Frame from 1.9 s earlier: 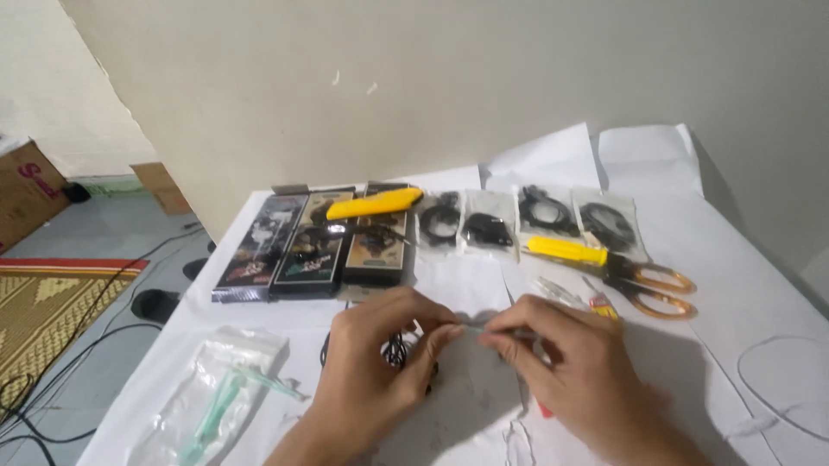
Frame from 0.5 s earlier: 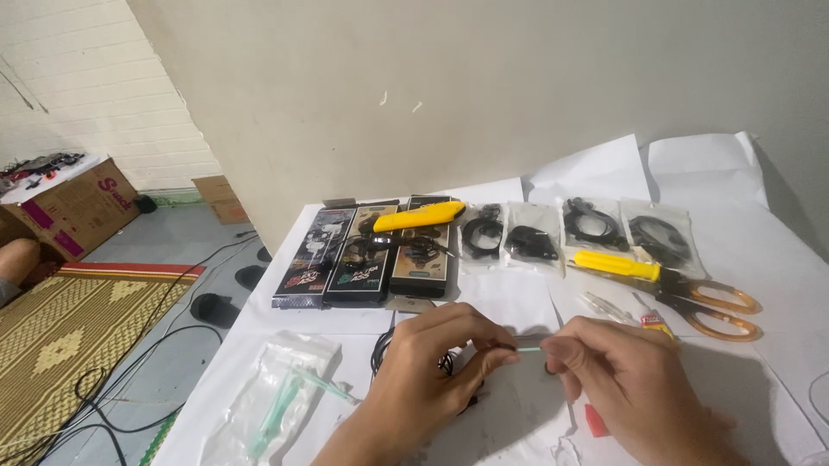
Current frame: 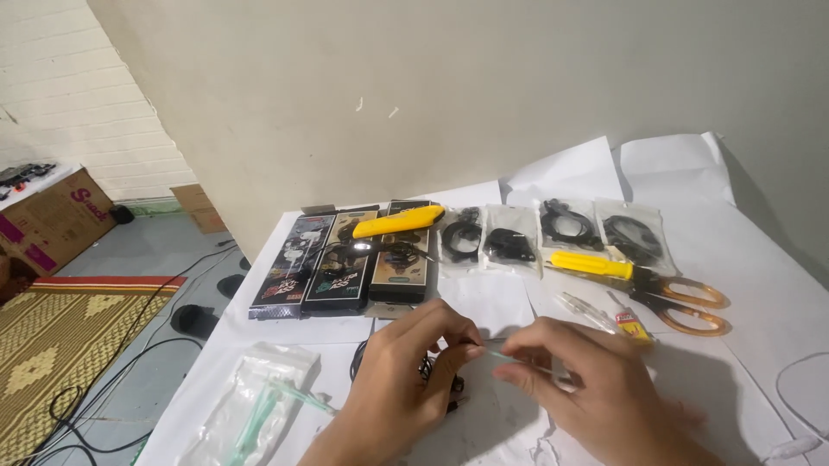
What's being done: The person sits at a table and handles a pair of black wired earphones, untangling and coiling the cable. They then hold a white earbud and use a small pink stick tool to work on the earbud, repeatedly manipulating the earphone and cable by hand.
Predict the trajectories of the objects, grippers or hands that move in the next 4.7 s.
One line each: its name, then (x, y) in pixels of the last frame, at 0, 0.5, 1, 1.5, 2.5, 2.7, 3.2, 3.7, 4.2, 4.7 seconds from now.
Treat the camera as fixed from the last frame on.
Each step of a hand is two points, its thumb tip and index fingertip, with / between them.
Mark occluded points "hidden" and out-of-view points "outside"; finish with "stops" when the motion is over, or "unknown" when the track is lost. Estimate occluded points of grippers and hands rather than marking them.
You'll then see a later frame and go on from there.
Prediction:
thin mint green cleaning swab: (505, 357) (495, 355) (495, 358) (507, 358) (530, 358) (513, 368) (508, 358) (531, 347) hidden hidden
small dark silicone ear tip: hidden hidden hidden (481, 347) (495, 362) (497, 364) hidden hidden hidden (478, 381)
left hand: (471, 354)/(475, 351) (473, 357)/(477, 351) (470, 359)/(478, 355) (484, 366)/(488, 353) (501, 385)/(500, 362) (496, 382)/(501, 371) (486, 371)/(496, 359) (460, 348)/(464, 336) (371, 283)/(375, 279) (462, 398)/(470, 383)
right hand: (504, 381)/(510, 355) (507, 372)/(510, 361) (506, 378)/(512, 369) (507, 359)/(511, 370) (516, 369)/(518, 368) (516, 358)/(526, 375) (524, 358)/(521, 364) (529, 349)/(528, 350) (545, 334)/(544, 322) (482, 369)/(463, 362)

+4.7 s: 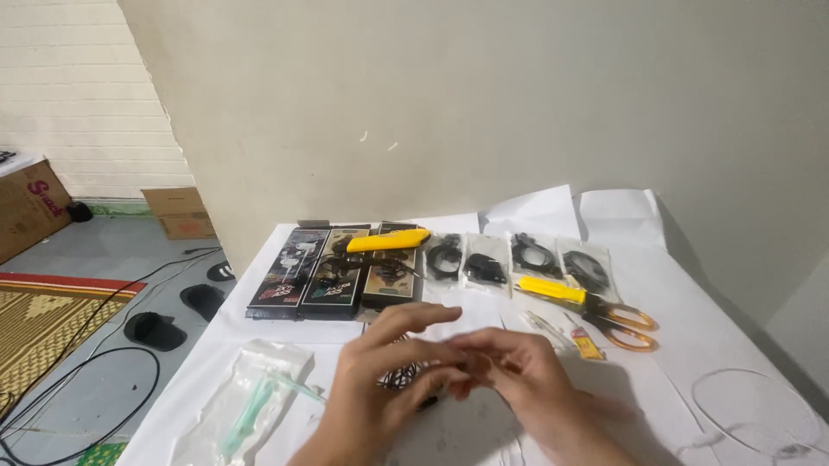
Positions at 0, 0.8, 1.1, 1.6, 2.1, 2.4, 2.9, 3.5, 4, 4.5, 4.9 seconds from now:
black wired earphones: (400, 378) (419, 379) (418, 372) (414, 375) (414, 375) (420, 381) (421, 387) (429, 394) (428, 398) (425, 399) (421, 402)
small dark silicone ear tip: (465, 366) (502, 341) (502, 354) (486, 380) (473, 387) (469, 388) (464, 382) (464, 369) (466, 377) (462, 385) (469, 403)
left hand: (456, 374)/(464, 361) (437, 385)/(433, 374) (454, 372)/(456, 367) (462, 394)/(447, 374) (464, 399)/(445, 378) (471, 405)/(437, 393) (469, 400)/(446, 388) (463, 395)/(456, 372) (465, 400)/(453, 376) (467, 406)/(451, 386) (476, 422)/(463, 402)
right hand: (466, 361)/(450, 355) (510, 348)/(495, 338) (509, 366)/(500, 347) (494, 397)/(487, 373) (482, 397)/(473, 381) (481, 399)/(471, 385) (476, 407)/(472, 400) (479, 386)/(470, 364) (478, 395)/(481, 380) (477, 402)/(476, 386) (478, 425)/(480, 402)

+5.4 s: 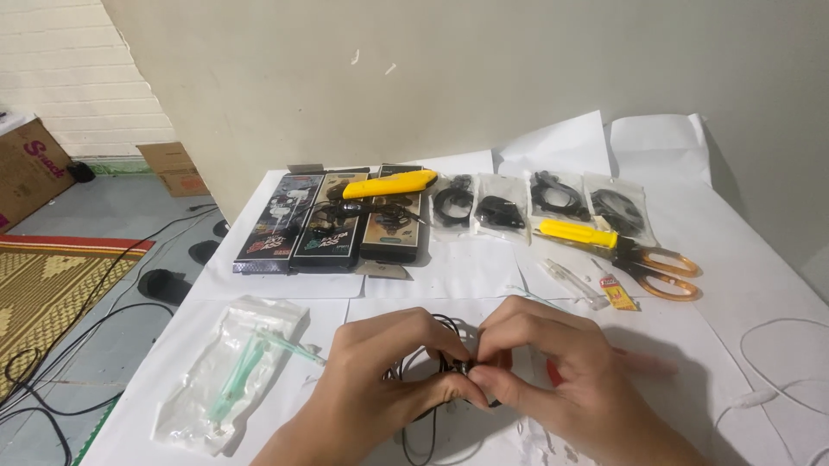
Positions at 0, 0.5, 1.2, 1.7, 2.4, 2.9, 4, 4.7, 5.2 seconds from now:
black wired earphones: (425, 371) (427, 365) (350, 372) (380, 367) (370, 359) (381, 345) (325, 345) hidden hidden
small dark silicone ear tip: (469, 366) (451, 302) (388, 285) stops
small dark silicone ear tip: hidden hidden (543, 325) (521, 325) (489, 324) (472, 337) (466, 345) hidden hidden
left hand: (482, 395)/(459, 368) (447, 330)/(446, 293) (355, 266)/(362, 243) (399, 383)/(396, 369) (420, 343)/(424, 324) (442, 340)/(450, 320) (460, 358)/(443, 351) unknown
right hand: (474, 387)/(483, 373) (522, 326)/(511, 300) (515, 334)/(506, 322) (512, 335)/(497, 318) (506, 346)/(494, 320) (492, 361)/(475, 337) (487, 363)/(485, 337) unknown

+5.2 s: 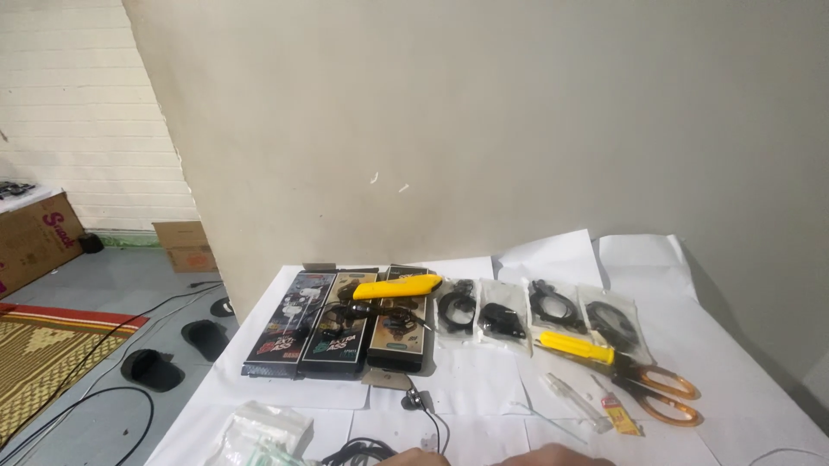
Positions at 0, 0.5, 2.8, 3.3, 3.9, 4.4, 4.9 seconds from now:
black wired earphones: hidden (363, 462) hidden hidden (361, 459) outside outside
small dark silicone ear tip: hidden outside hidden hidden outside outside (472, 416)

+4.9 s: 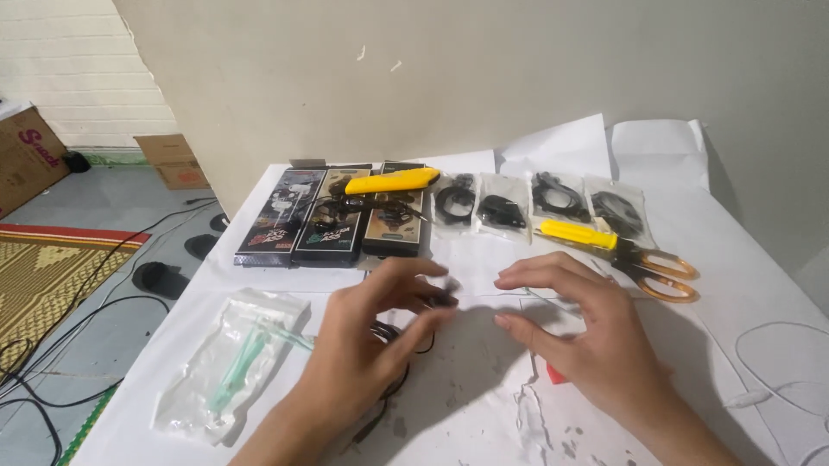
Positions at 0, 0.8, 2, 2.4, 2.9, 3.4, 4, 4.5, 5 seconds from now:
black wired earphones: (392, 344) (382, 357) (394, 358) (398, 353) (406, 360) (343, 340) (348, 341) (388, 354) (382, 349)
small dark silicone ear tip: (449, 286) (433, 319) (472, 345) (480, 345) (478, 343) hidden hidden hidden hidden
left hand: (450, 324)/(447, 272) (455, 342)/(431, 298) (459, 352)/(463, 336) (466, 353)/(471, 345) (466, 357)/(466, 351) (472, 356)/(473, 341) (475, 360)/(468, 355) (472, 359)/(472, 347) (480, 370)/(478, 347)
right hand: (500, 329)/(498, 296) (463, 390)/(465, 338) (482, 377)/(482, 369) (505, 369)/(490, 342) (496, 366)/(486, 342) (494, 365)/(478, 348) (488, 351)/(478, 346) (486, 364)/(479, 345) (490, 368)/(492, 366)

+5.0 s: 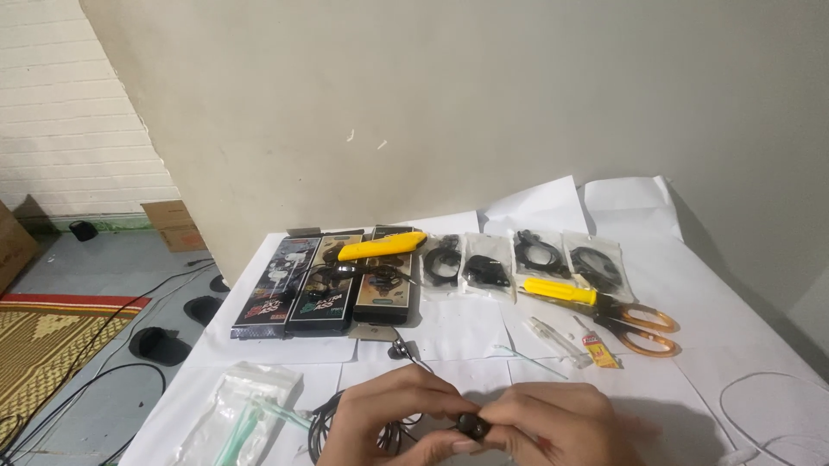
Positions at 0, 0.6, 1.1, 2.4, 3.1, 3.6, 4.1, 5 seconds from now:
black wired earphones: (376, 425) (357, 437) (340, 434) (386, 348) (454, 329) (441, 310) (507, 176) (476, 287)
left hand: (472, 444)/(470, 419) (273, 301)/(296, 307) (259, 351)/(308, 320) (392, 180)/(395, 247) (214, 163)/(263, 161) (347, 280)/(347, 179) (345, 163)/(379, 173) (398, 245)/(415, 258)
right hand: (484, 438)/(486, 436) (538, 345)/(519, 336) (522, 280)/(517, 305) (476, 356)/(482, 357) (495, 276)/(471, 266) (406, 152)/(384, 159) (561, 85)/(596, 94) (512, 201)/(493, 199)

